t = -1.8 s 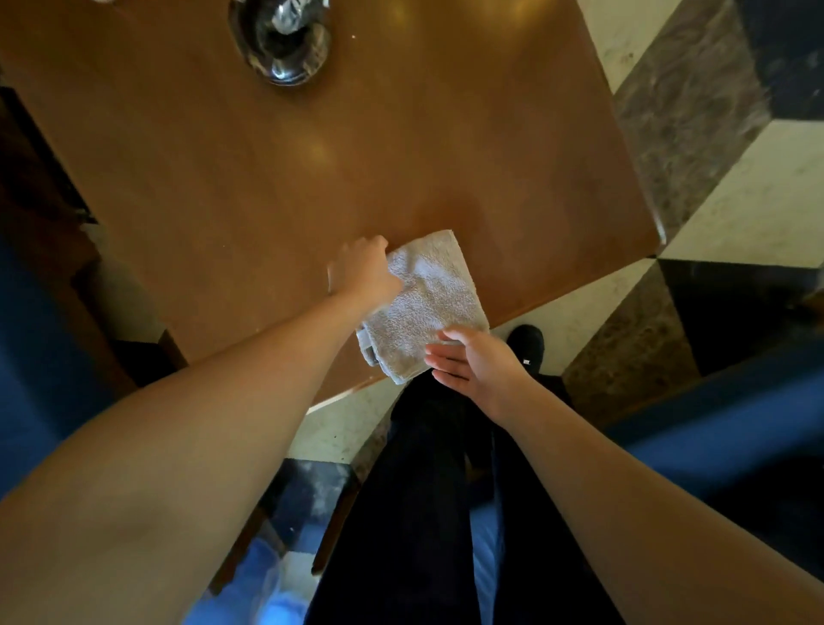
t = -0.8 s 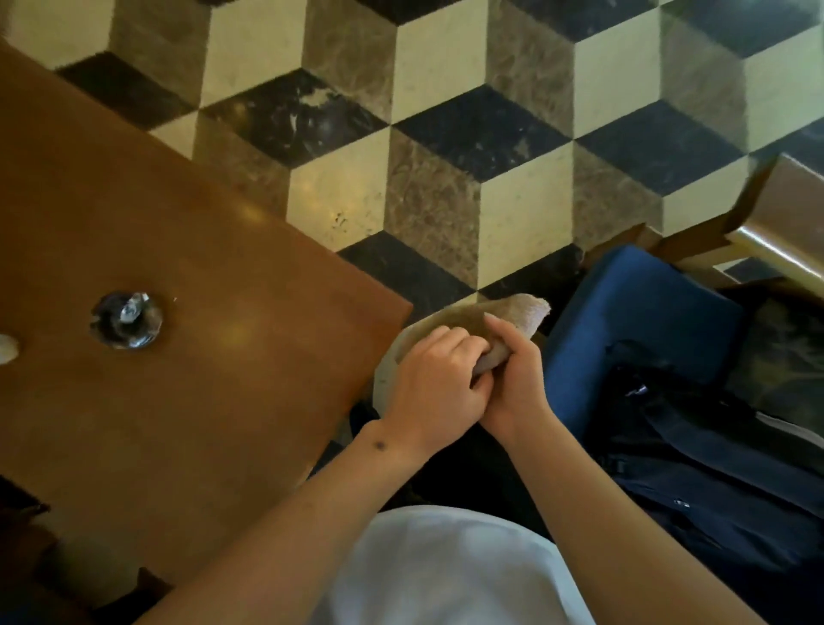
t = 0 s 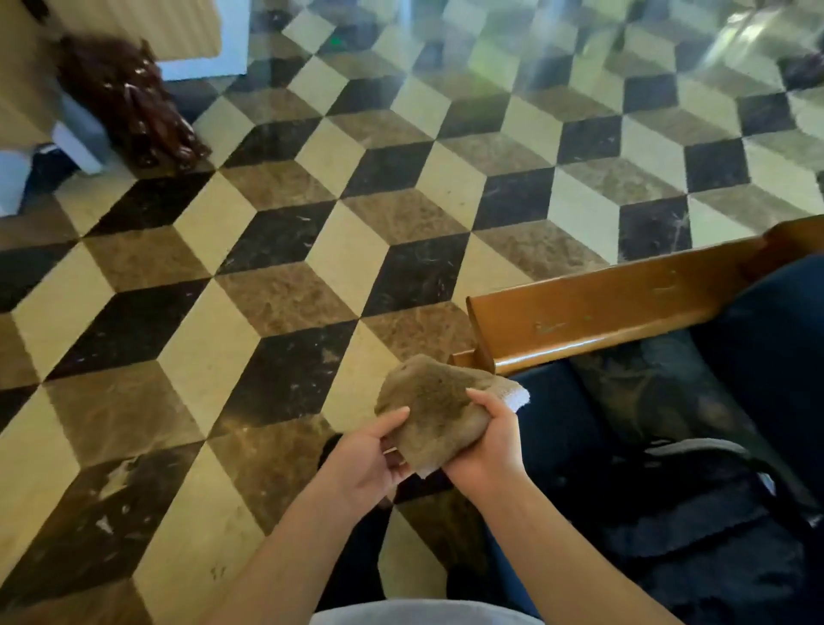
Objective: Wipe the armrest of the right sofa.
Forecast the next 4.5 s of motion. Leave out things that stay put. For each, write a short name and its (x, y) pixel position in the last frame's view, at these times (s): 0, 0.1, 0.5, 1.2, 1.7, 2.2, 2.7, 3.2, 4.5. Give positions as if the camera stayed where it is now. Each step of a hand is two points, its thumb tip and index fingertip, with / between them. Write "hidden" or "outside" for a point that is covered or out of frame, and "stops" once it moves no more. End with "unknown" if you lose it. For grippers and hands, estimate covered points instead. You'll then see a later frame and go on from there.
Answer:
folded gray towel: (440, 410) (446, 362) (460, 307) (556, 274) (581, 276) (501, 279) (533, 311) (589, 306) (516, 321)
left hand: (413, 413)/(415, 414) (416, 364)/(415, 365) (422, 285)/(426, 290) (555, 227)/(552, 235) (614, 235)/(635, 253) (575, 253)/(581, 281) (575, 269)/(597, 294) (608, 266)/(630, 283) (590, 279)/(601, 298)
right hand: (456, 393)/(443, 382) (459, 354)/(453, 349) (485, 308)/(477, 309) (566, 275)/(553, 291) (574, 279)/(573, 296) (518, 285)/(504, 285) (560, 300)/(527, 326) (605, 306)/(597, 315) (529, 298)/(524, 326)

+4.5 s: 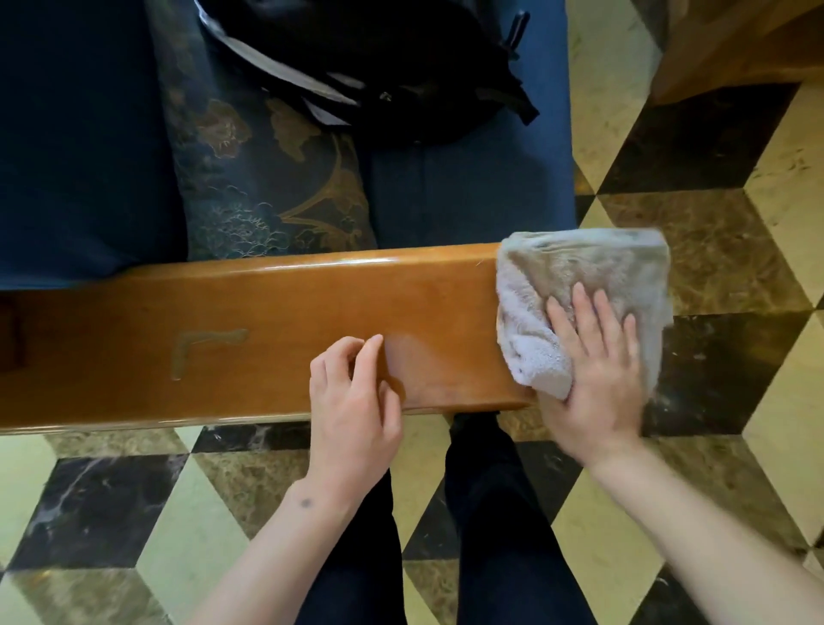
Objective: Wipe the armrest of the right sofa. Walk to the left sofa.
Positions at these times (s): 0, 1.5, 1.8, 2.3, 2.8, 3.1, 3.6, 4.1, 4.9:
folded gray towel: (585, 307) (104, 356) (189, 340) (559, 320) (316, 333) (152, 338) (41, 477) outside hidden
left hand: (382, 387)/(371, 343) (43, 423)/(10, 382) (186, 409)/(124, 361) (330, 405)/(313, 351) (137, 390)/(113, 362) outside/(6, 393) (45, 526)/(148, 499) outside unknown
right hand: (534, 359)/(558, 299) (117, 428)/(74, 394) (230, 406)/(173, 378) (514, 379)/(534, 318) (249, 388)/(287, 321) (117, 417)/(101, 337) (19, 450)/(43, 458) outside unknown

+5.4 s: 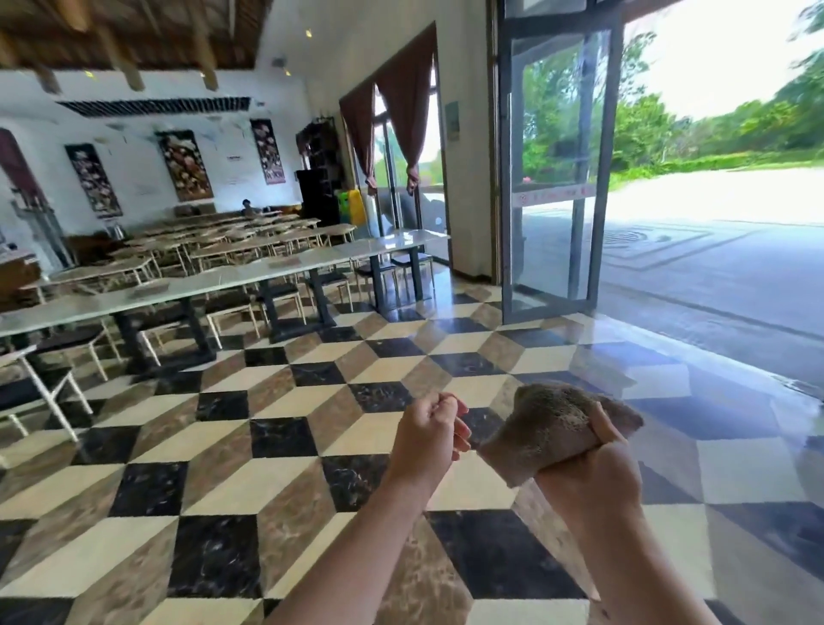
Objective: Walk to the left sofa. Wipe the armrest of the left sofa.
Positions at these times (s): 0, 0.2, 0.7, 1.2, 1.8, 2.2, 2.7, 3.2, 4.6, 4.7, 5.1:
folded gray towel: (554, 429) (574, 336) (732, 276) outside outside outside outside outside outside outside outside
left hand: (446, 397)/(466, 413) (471, 314)/(485, 326) (649, 270)/(659, 267) outside outside outside outside outside outside outside outside
right hand: (587, 398)/(560, 391) (592, 314)/(573, 311) (759, 262)/(735, 256) outside outside outside outside outside outside outside outside

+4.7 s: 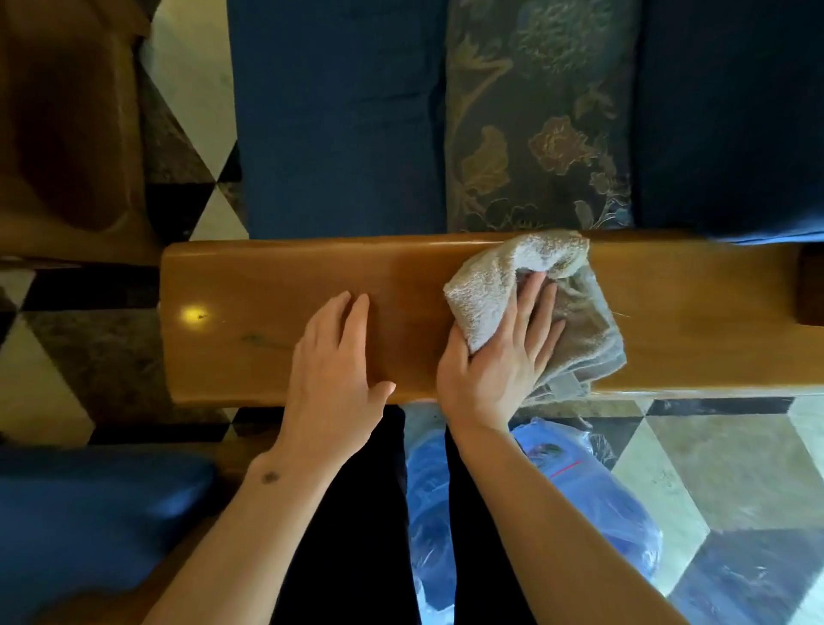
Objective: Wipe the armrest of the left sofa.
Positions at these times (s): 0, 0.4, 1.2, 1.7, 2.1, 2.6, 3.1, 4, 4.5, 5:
folded gray towel: (536, 316) (421, 327) (728, 316) (568, 326) (310, 318) (266, 368) (560, 302) (444, 292) (186, 329) outside
left hand: (400, 383)/(360, 296) (327, 396)/(312, 309) (461, 383)/(461, 323) (391, 381)/(358, 343) (194, 380)/(154, 349) (169, 387)/(145, 371) (370, 377)/(345, 341) (286, 359)/(255, 336) (150, 431)/(174, 446) outside
right hand: (470, 311)/(526, 268) (412, 401)/(380, 337) (697, 376)/(691, 303) (494, 348)/(554, 303) (249, 355)/(284, 291) (291, 439)/(241, 401) (547, 377)/(520, 317) (367, 317)/(412, 264) (128, 311)/(153, 305) outside

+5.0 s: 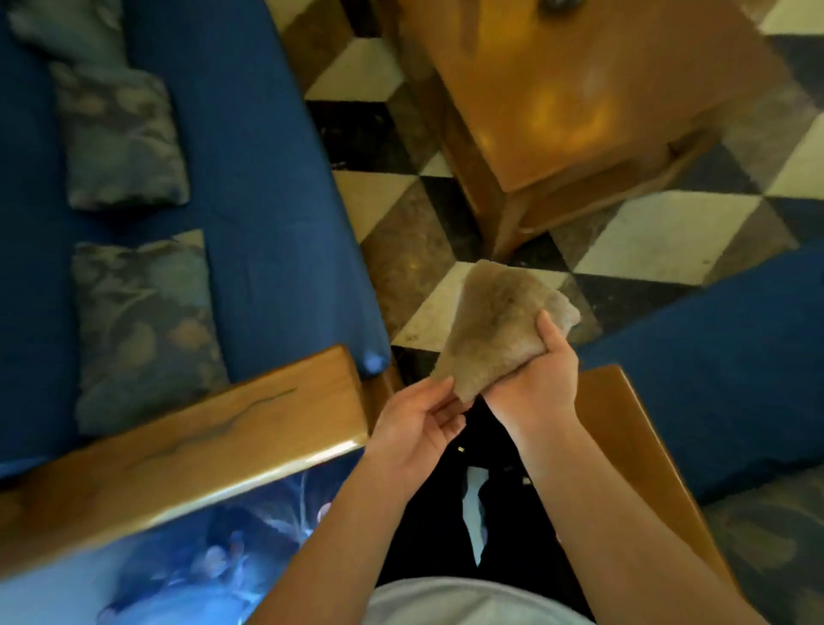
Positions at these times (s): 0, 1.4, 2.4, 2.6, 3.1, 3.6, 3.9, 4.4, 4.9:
folded gray towel: (502, 325) (251, 413) (251, 443) (297, 414) (281, 405) (135, 460) (64, 500) (62, 514) (211, 450)
left hand: (457, 386)/(464, 382) (212, 479)/(213, 502) (286, 523)/(292, 513) (297, 509)/(300, 508) (202, 490)/(169, 523) (169, 507)/(82, 560) (179, 505)/(95, 557) (170, 506)/(97, 541) (317, 444)/(258, 501)
right hand: (535, 314)/(498, 314) (229, 440)/(225, 399) (294, 471)/(258, 488) (339, 441)/(295, 455) (299, 442)/(260, 425) (133, 506)/(104, 479) (66, 549)/(31, 529) (76, 553)/(34, 551) (243, 481)/(200, 487)

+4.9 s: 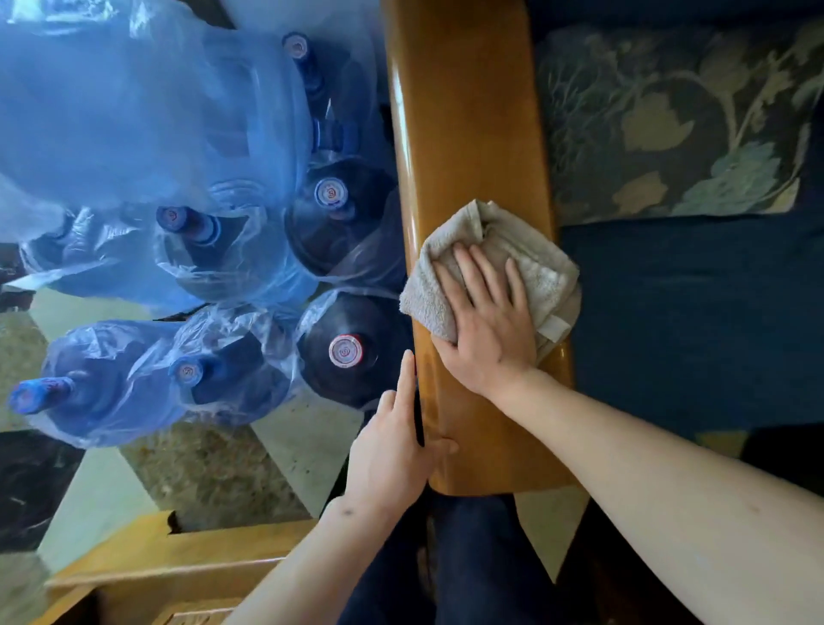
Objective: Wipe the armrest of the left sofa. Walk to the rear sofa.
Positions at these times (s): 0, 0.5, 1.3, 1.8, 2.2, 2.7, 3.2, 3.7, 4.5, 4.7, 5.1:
folded gray towel: (491, 283) (506, 470) (483, 143) (472, 35) (490, 201) (654, 479) outside hidden hidden hidden outside
left hand: (453, 443)/(402, 348) (470, 553)/(441, 458) (395, 166)/(396, 157) (434, 154)/(407, 146) (435, 277)/(427, 237) (545, 508)/(545, 559) unknown
right hand: (434, 319)/(444, 257) (450, 522)/(439, 467) (438, 178)/(440, 112) (429, 67)/(429, 4) (447, 239)/(453, 185) (793, 475)/(718, 427) unknown

